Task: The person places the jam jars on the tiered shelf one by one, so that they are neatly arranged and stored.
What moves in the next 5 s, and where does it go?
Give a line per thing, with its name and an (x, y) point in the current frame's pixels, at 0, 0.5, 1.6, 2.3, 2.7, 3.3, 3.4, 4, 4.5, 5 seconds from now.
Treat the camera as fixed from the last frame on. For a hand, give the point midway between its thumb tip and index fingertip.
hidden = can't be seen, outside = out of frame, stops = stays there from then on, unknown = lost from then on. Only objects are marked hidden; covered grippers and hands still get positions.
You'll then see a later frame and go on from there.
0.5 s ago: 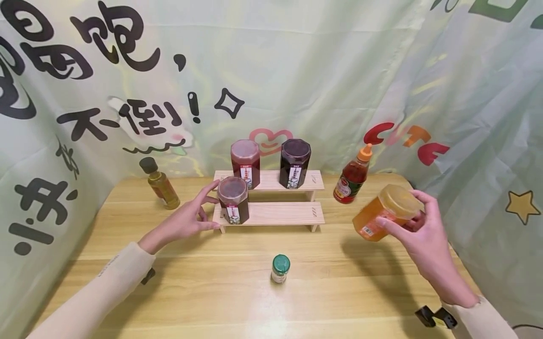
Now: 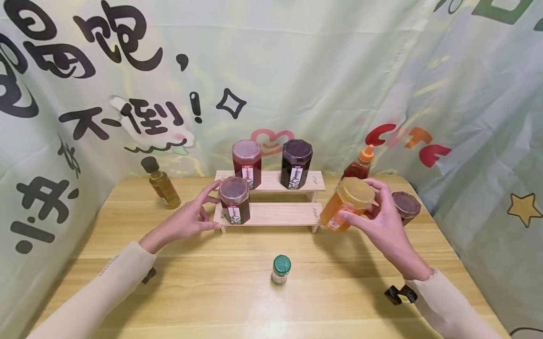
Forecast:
orange jam jar: (346, 204) (311, 202) (275, 205) (272, 200) stops
right hand: (356, 197) (318, 197) (279, 201) (277, 195) (278, 196) (291, 195) (294, 196) (336, 194) (390, 195) (421, 199)

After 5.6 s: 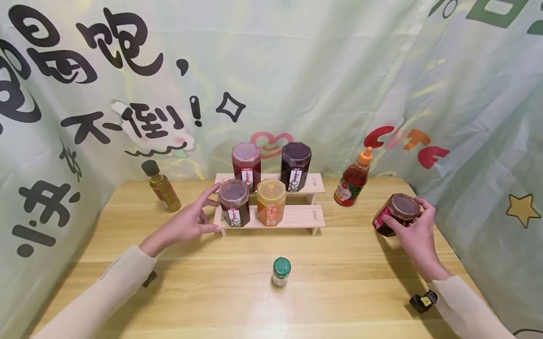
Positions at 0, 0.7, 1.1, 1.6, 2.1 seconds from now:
dark jam jar with magenta label: (395, 215) (392, 219) (370, 217) (339, 211) (321, 208)
right hand: (409, 207) (404, 211) (384, 210) (350, 204) (329, 202)

